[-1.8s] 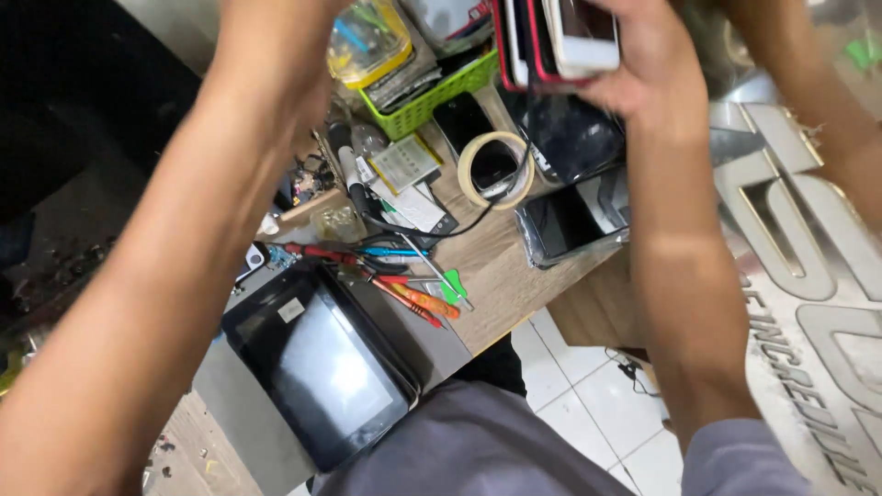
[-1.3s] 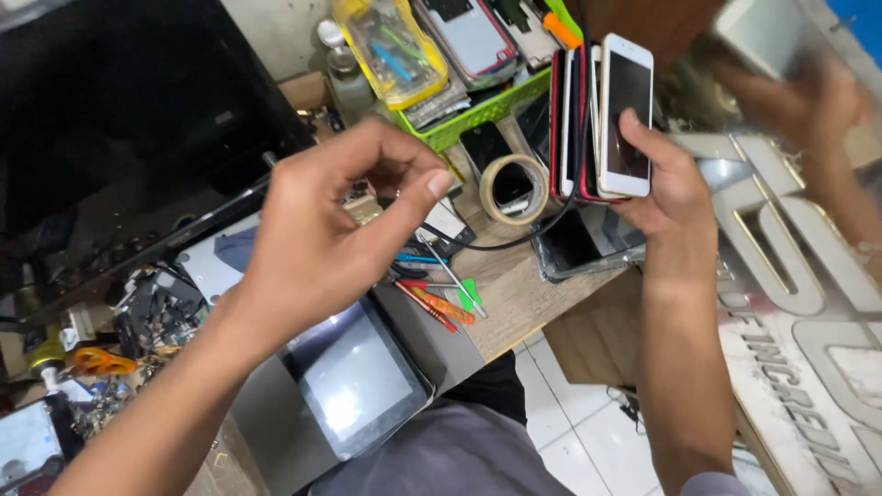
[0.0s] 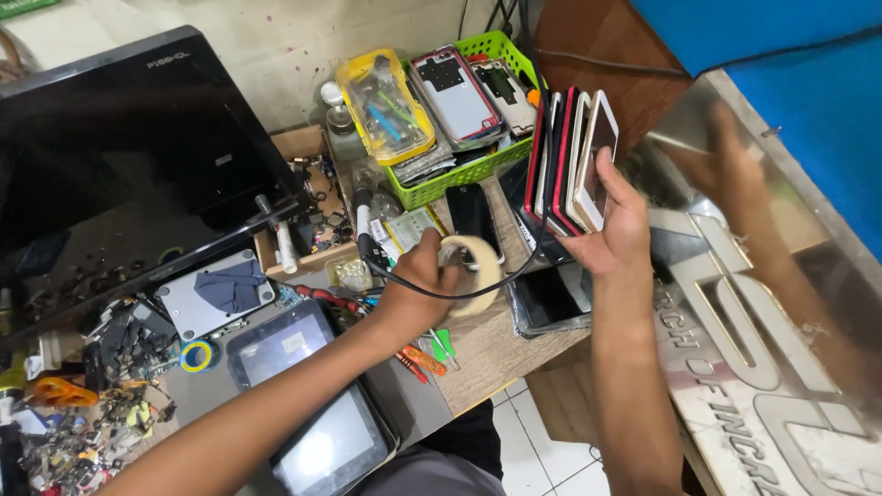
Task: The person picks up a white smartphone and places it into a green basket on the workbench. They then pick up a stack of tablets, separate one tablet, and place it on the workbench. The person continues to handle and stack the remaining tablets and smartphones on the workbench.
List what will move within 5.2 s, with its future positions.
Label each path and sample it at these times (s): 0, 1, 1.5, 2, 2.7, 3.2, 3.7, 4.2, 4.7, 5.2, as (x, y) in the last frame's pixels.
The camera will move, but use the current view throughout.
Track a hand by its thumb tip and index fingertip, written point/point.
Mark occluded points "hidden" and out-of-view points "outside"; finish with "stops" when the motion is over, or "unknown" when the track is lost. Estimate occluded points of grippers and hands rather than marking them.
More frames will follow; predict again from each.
stack of red and white smartphones: (571, 161) (582, 209) (567, 216) (544, 220) (540, 213) (496, 217) (484, 202) (477, 194) (480, 193) (487, 189)
roll of masking tape: (469, 274) (484, 358) stops
small pile of dark-screened phones: (473, 219) (469, 209) (459, 211) (457, 215) (454, 219) (451, 220) (453, 221) (449, 219) (450, 218) (455, 215)
left hand: (453, 273)/(444, 254) (493, 266)/(507, 236) (492, 278)/(503, 248) (485, 278)/(494, 253) (476, 268)/(490, 233) (474, 262)/(466, 228) (477, 257)/(458, 221) (471, 266)/(457, 221) (475, 266)/(460, 220) (490, 264)/(470, 208)
right hand: (603, 146)/(563, 141) (610, 190)/(574, 196) (571, 209)/(564, 206) (533, 212)/(538, 202) (526, 207)/(535, 194) (483, 218)/(515, 192) (471, 229)/(514, 186) (471, 227)/(507, 174) (475, 224)/(495, 169) (471, 208)/(480, 168)

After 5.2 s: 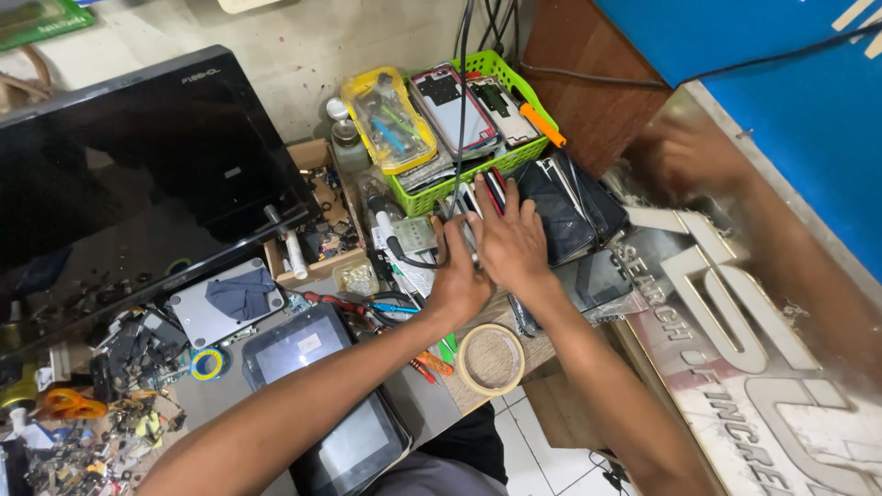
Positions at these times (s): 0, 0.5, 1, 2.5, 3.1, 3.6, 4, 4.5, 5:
stack of red and white smartphones: (485, 200) (502, 219) stops
small white smartphone: hidden (474, 227) (475, 235) (491, 266) (522, 281) (479, 285) (476, 273) (469, 267) (463, 263)
left hand: (491, 270)/(471, 217) (496, 273)/(456, 216) (474, 272)/(450, 201) (469, 255)/(455, 215) (472, 253)/(460, 214) (448, 218)/(458, 207) (465, 242)/(458, 214) stops
right hand: (471, 217)/(479, 180) (496, 263)/(497, 243) (478, 291)/(489, 257) (517, 290)/(516, 271) (561, 313)/(568, 292) (489, 331)/(472, 326) (485, 312)/(471, 308) (476, 307)/(461, 301) (477, 311)/(461, 294)

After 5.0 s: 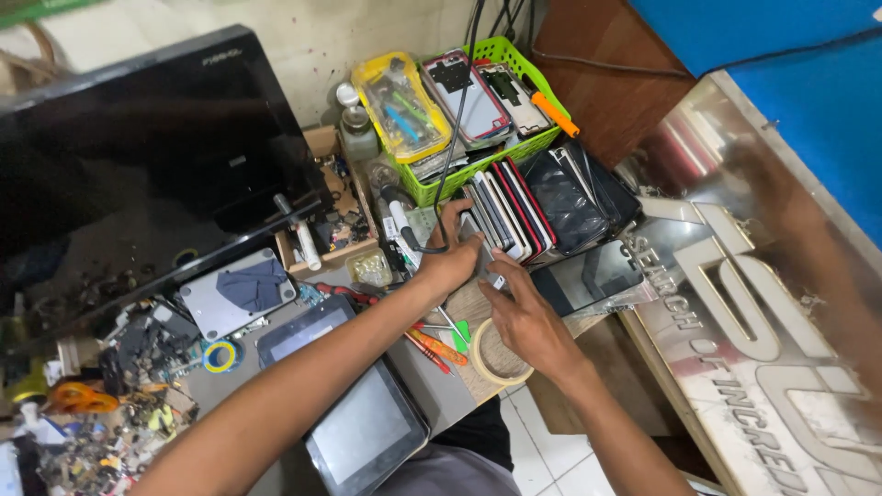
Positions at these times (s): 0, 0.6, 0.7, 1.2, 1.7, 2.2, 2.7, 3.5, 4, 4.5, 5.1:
roll of masking tape: (500, 351) (500, 351) (500, 351) (500, 351) (500, 351) (500, 351) (490, 354) (496, 346) (529, 179) (499, 162) (504, 162)
small white smartphone: (478, 252) (447, 219) (448, 215) (465, 226) stops
left hand: (479, 233)/(472, 200) (435, 243)/(439, 227) (436, 244)/(440, 227) (480, 271)/(455, 237) (486, 268)/(460, 225) (453, 396)/(442, 314) (215, 495)/(209, 453) (287, 443)/(268, 402) (278, 453)/(269, 412) (277, 443)/(270, 407) (282, 439)/(274, 401)
right hand: (494, 300)/(478, 283) (485, 278)/(473, 267) (483, 273)/(472, 264) (508, 273)/(503, 266) (522, 294)/(522, 288) (553, 304)/(553, 298) (482, 385)/(474, 360) (501, 390)/(501, 365) (525, 213)/(527, 196) (514, 216)/(519, 188) (453, 303)/(456, 275)

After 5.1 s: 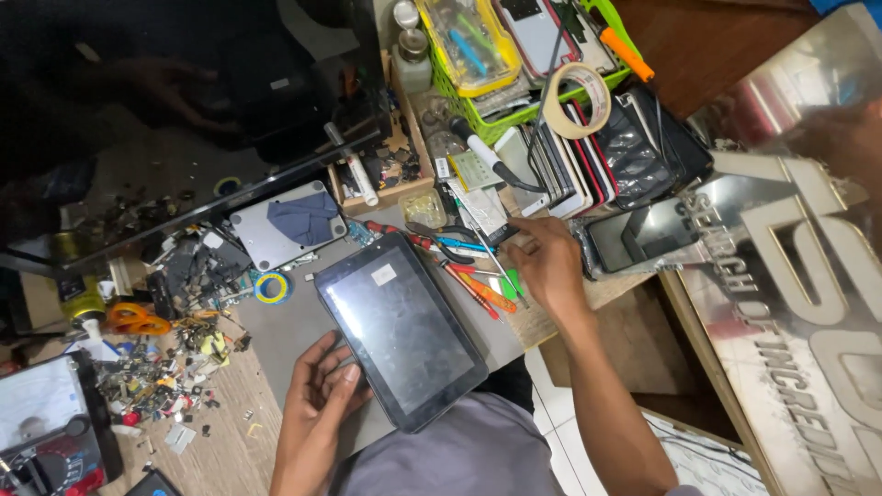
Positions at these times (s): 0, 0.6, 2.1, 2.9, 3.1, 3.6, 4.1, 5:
stack of tablets: (404, 333) (404, 333) (439, 347) (605, 344) (583, 369) (596, 383) (597, 393) (584, 349)
black tablet with white sticker: (401, 332) (401, 332) (452, 342) (616, 341) (603, 368) (625, 383) (634, 395) (599, 346)
slim red screwdriver: (473, 292) (473, 292) (473, 292) (473, 292) (473, 292) (473, 292) (458, 278) (461, 330)
green plastic pry tool: (510, 284) (510, 284) (510, 284) (510, 284) (510, 284) (510, 284) (520, 290) (464, 249)
thin silver metal tool: (488, 251) (488, 251) (488, 251) (488, 251) (488, 251) (488, 251) (485, 247) (457, 219)
left hand: (349, 369)/(332, 335) (351, 369)/(333, 335) (426, 340)/(381, 341) (597, 341)/(537, 315) (593, 372)/(528, 350) (616, 383)/(538, 359) (523, 321)/(534, 281) (484, 271)/(479, 237)
right hand: (509, 250)/(513, 222) (505, 236)/(508, 216) (482, 338)/(467, 314) (643, 336)/(624, 324) (634, 356)/(609, 347) (635, 384)/(614, 379) (655, 432)/(639, 395) (614, 333)/(601, 302)

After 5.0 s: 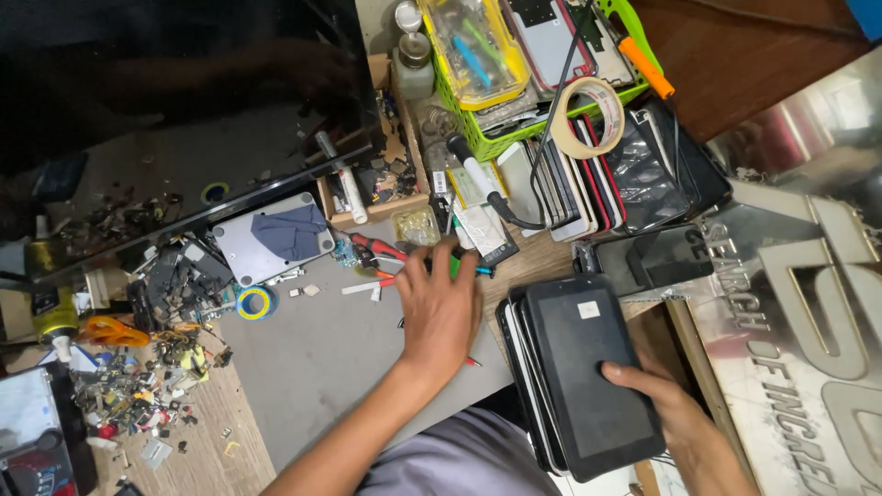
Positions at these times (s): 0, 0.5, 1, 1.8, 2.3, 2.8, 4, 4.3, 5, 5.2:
stack of tablets: (576, 376) (560, 337) (548, 322) (548, 320) (552, 317) (547, 322) (557, 324) (552, 332) (542, 331) (543, 324)
black tablet with white sticker: (593, 375) (571, 335) (560, 318) (558, 317) (561, 313) (552, 316) (568, 319) (560, 327) (550, 325) (550, 319)
thin silver metal tool: (449, 234) (444, 252) stops
left hand: (474, 292)/(471, 257) (566, 404)/(513, 321) (583, 405)/(486, 326) (573, 398)/(482, 311) (599, 430)/(496, 312) (592, 407)/(501, 342) (517, 311)/(488, 263) (517, 223)/(518, 205) (547, 199)/(501, 159) (548, 199)/(504, 155)
right hand: (608, 367)/(598, 328) (583, 328)/(575, 290) (567, 308)/(586, 292) (566, 315)/(592, 258) (559, 346)/(603, 256) (558, 336)/(584, 268) (614, 362)/(598, 335) (613, 369)/(597, 350) (609, 369)/(603, 348) (607, 359)/(603, 339)

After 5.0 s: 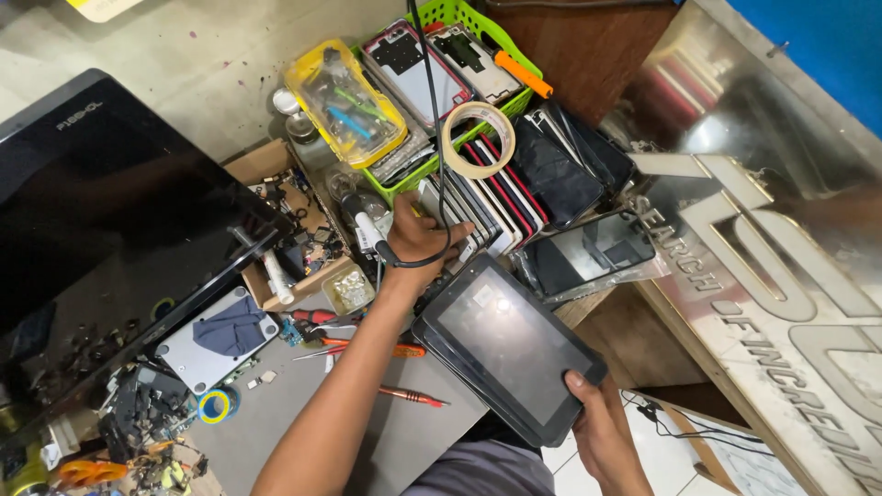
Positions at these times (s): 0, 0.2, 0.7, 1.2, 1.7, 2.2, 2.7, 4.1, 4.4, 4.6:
stack of tablets: (507, 351) (505, 344) (504, 341) (500, 341) (498, 339) (500, 340) (490, 349) (476, 368) stops
black tablet with white sticker: (513, 343) (509, 338) (508, 333) (504, 334) (503, 331) (507, 329) (502, 335) (552, 360) (385, 439) (302, 494)
left hand: (471, 223)/(421, 197) (470, 224)/(422, 193) (466, 223)/(440, 213) (463, 227)/(438, 216) (468, 232)/(442, 235) (463, 224)/(445, 245) (468, 382)/(425, 335) (360, 473)/(368, 456) (340, 488)/(327, 437) (260, 467)/(329, 442)
right hand: (576, 374)/(573, 351) (570, 365)/(569, 343) (567, 363)/(565, 344) (561, 369)/(561, 344) (561, 363)/(555, 341) (566, 359)/(554, 336) (565, 362)/(549, 337) (613, 374)/(615, 352) (454, 444)/(452, 405) outside

